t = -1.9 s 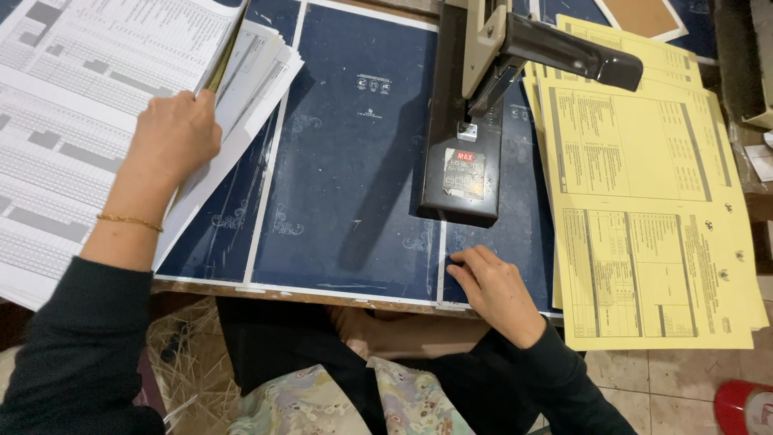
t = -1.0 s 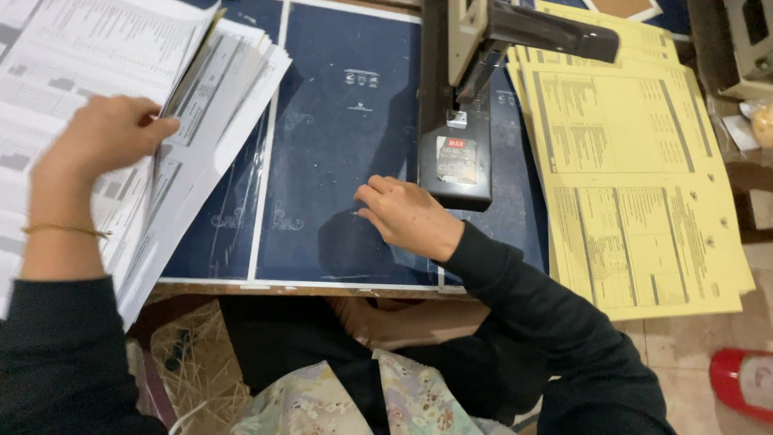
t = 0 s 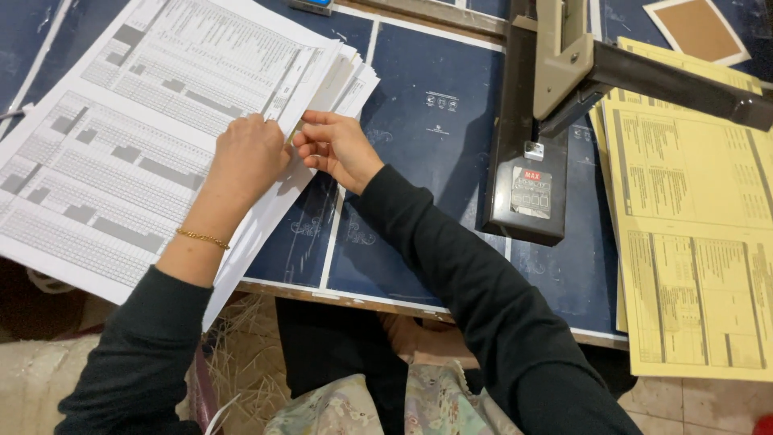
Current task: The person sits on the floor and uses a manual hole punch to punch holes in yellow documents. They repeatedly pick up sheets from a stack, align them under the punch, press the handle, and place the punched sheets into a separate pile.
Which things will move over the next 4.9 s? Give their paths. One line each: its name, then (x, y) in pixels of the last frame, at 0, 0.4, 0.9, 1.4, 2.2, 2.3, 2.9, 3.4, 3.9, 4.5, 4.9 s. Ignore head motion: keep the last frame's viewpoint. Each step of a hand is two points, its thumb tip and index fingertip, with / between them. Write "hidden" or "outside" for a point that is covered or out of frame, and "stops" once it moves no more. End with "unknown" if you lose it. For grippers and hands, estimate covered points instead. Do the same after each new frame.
yellow-covered document set: (151, 139) (138, 141) (122, 155) (251, 104) (615, 324) (718, 368) (669, 261) (586, 197) (485, 179) (538, 142) (532, 132)
left hand: (277, 144)/(264, 146) (272, 142)/(257, 139) (258, 157)/(255, 153) outside (247, 179)/(199, 114) (248, 154)/(205, 93) (265, 131)/(209, 194) (316, 174)/(295, 131) (397, 175)/(387, 157) (457, 139)/(467, 100) (452, 134)/(462, 105)
right hand: (305, 126)/(304, 116) (285, 141)/(272, 108) (275, 137)/(262, 117) (492, 1)/(498, 38) (578, 146)/(587, 113) (595, 130)/(600, 98) (590, 129)/(606, 91) (561, 147)/(570, 94) (536, 204)/(532, 186) (587, 174)/(586, 167) (581, 166)/(584, 155)

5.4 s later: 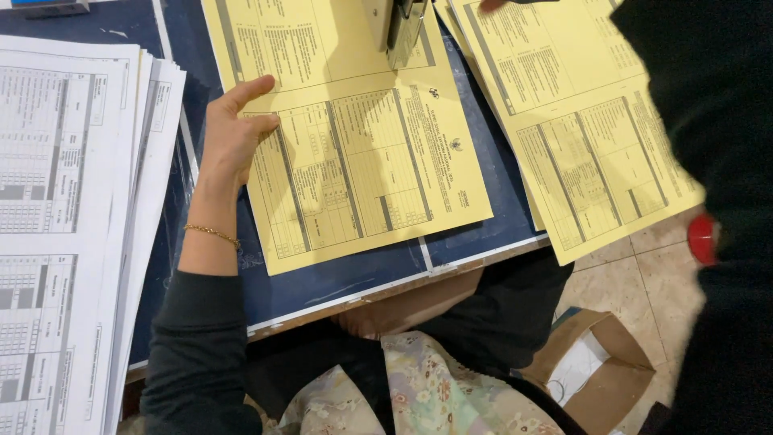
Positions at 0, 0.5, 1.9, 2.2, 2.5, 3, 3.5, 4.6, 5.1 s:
yellow-covered document set: (350, 93) (339, 87) (426, 79) (428, 78) (416, 86) (424, 96) (424, 96) (601, 99) (595, 111)
yellow-covered document set: (48, 242) (48, 242) (48, 242) (48, 242) (48, 242) (48, 242) outside outside outside
black punch lever handle: hidden (424, 50) outside outside (446, 71) (448, 17) outside stops
left hand: (278, 120)/(275, 79) (279, 118)/(271, 74) (352, 88)/(307, 48) (351, 86)/(309, 47) (350, 87)/(307, 48) (171, 129)/(154, 88) (100, 208)/(75, 231) (79, 198)/(69, 116) (106, 190)/(100, 206)
right hand: (445, 41)/(454, 13) (418, 95)/(399, 33) (551, 74)/(557, 29) outside (410, 84)/outside (416, 55)/(388, 22) (461, 279)/(433, 266) (684, 208)/(680, 208) (507, 206)/(518, 188)

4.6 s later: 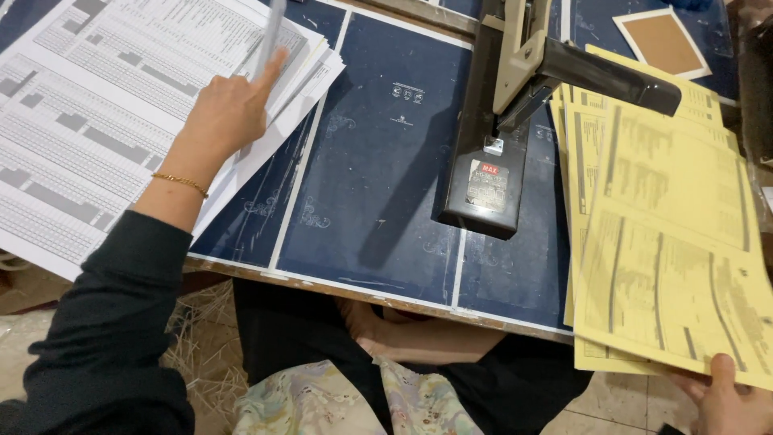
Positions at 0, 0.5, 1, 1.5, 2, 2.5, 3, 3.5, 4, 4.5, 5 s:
yellow-covered document set: (127, 115) (102, 111) (111, 110) (104, 112) (106, 115) (104, 117) (165, 136) (261, 79) (314, 102) (357, 127) (480, 125)
left hand: (251, 105)/(281, 52) (266, 110)/(256, 118) (259, 102)/(249, 110) (248, 101)/(267, 89) (251, 97)/(269, 84) (240, 102)/(248, 74) (282, 176)/(299, 162) (158, 101)/(138, 36) (178, 97)/(116, 10) (277, 116)/(274, 115) (408, 120)/(395, 45)
right hand: (719, 362)/(714, 362) (555, 270)/(569, 263) (473, 250)/(490, 240) (472, 246)/(488, 237) (471, 248)/(486, 240) (428, 240)/(432, 214) (354, 167)/(330, 156) (440, 113)/(443, 90) (482, 95)/(508, 49) (450, 168)/(449, 139) (540, 177)/(551, 163)

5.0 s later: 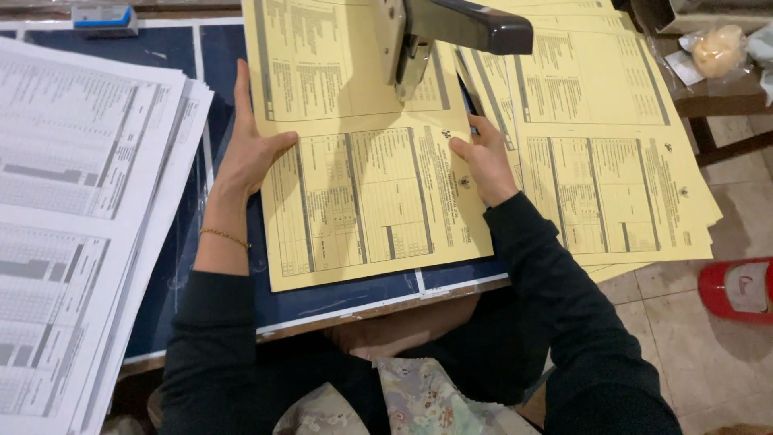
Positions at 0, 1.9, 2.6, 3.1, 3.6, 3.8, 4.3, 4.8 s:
yellow-covered document set: (362, 123) (312, 152) (315, 158) (310, 142) (322, 137) (329, 123) (335, 116) (323, 120)
black punch lever handle: (471, 22) (471, 22) (471, 22) (471, 22) (471, 22) (471, 22) (471, 22) (454, 23)
left hand: (297, 135)/(248, 62) (585, 347)/(580, 322) (277, 211)/(267, 182) (271, 176)/(279, 163) (285, 173)/(280, 167) (283, 165)/(274, 153) (288, 169)/(271, 137) (276, 164)/(268, 132)
right hand: (452, 141)/(459, 121) (525, 25)/(530, 30) (450, 150)/(449, 149) (447, 155)/(445, 148) (440, 154)/(445, 135) (431, 153)/(440, 128) (434, 146)/(441, 123) (509, 17)/outside

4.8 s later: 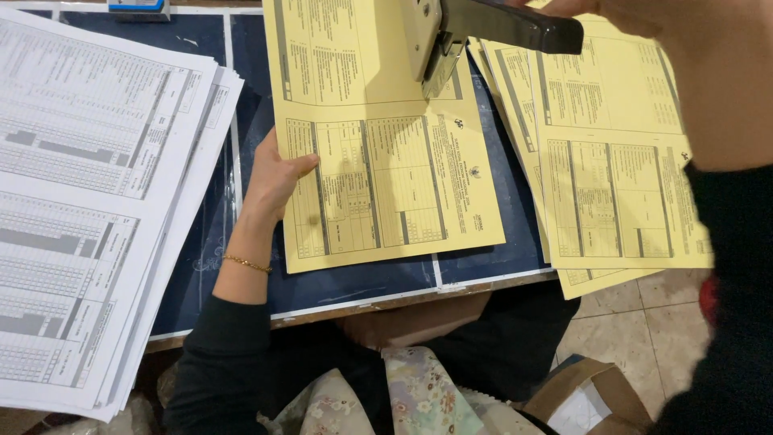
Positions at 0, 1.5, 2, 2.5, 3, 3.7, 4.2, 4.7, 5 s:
yellow-covered document set: (380, 112) (440, 114) (465, 106) (465, 104) (448, 127) (453, 125) (475, 125) (565, 140) (588, 150)
yellow-covered document set: (73, 193) (73, 193) (73, 193) (73, 193) (73, 193) (36, 209) (21, 212) (30, 215) (30, 212)
black punch lever handle: (513, 24) (514, 25) (514, 25) (519, 31) (448, 93) (512, 25) stops
left hand: (320, 154)/(312, 122) (373, 149)/(333, 96) (386, 131)/(355, 85) (386, 136)/(356, 93) (383, 140)/(356, 99) (175, 176)/(148, 188) (123, 178)/(129, 143) (162, 172)/(155, 191) (150, 172)/(161, 124)
right hand: (564, 20)/(530, 1) (534, 163)/(543, 143) (548, 156)/(562, 130) (484, 12)/outside (437, 131)/(416, 109) (443, 275)/(421, 267) (542, 221)/(534, 243) (641, 252)/(633, 276) (615, 230)/(613, 239)

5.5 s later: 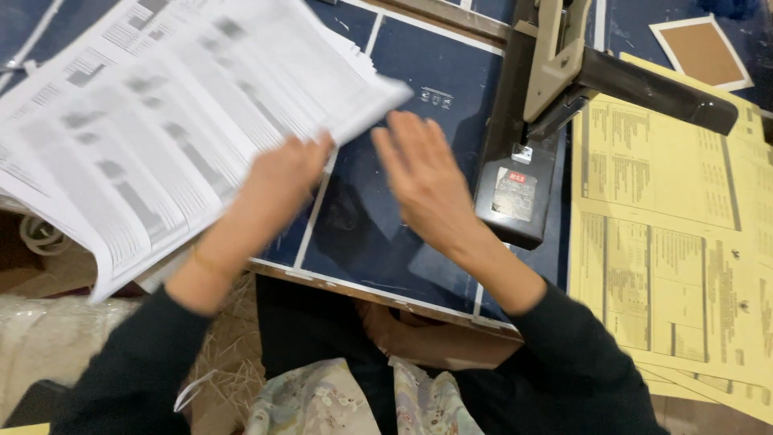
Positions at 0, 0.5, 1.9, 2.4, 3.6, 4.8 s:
yellow-covered document set: (205, 133) (342, 64) (349, 99) (441, 171) (315, 69) (391, 148)
left hand: (302, 170)/(318, 145) (111, 17)/outside (281, 103)/(273, 87) (406, 163)/(376, 91) (238, 111)/(210, 52) (340, 165)/(328, 120)
right hand: (400, 171)/(379, 140) (517, 41)/(511, 60) (495, 145)/(502, 114) (544, 209)/(549, 185) (491, 122)/(498, 96) (495, 192)/(505, 158)

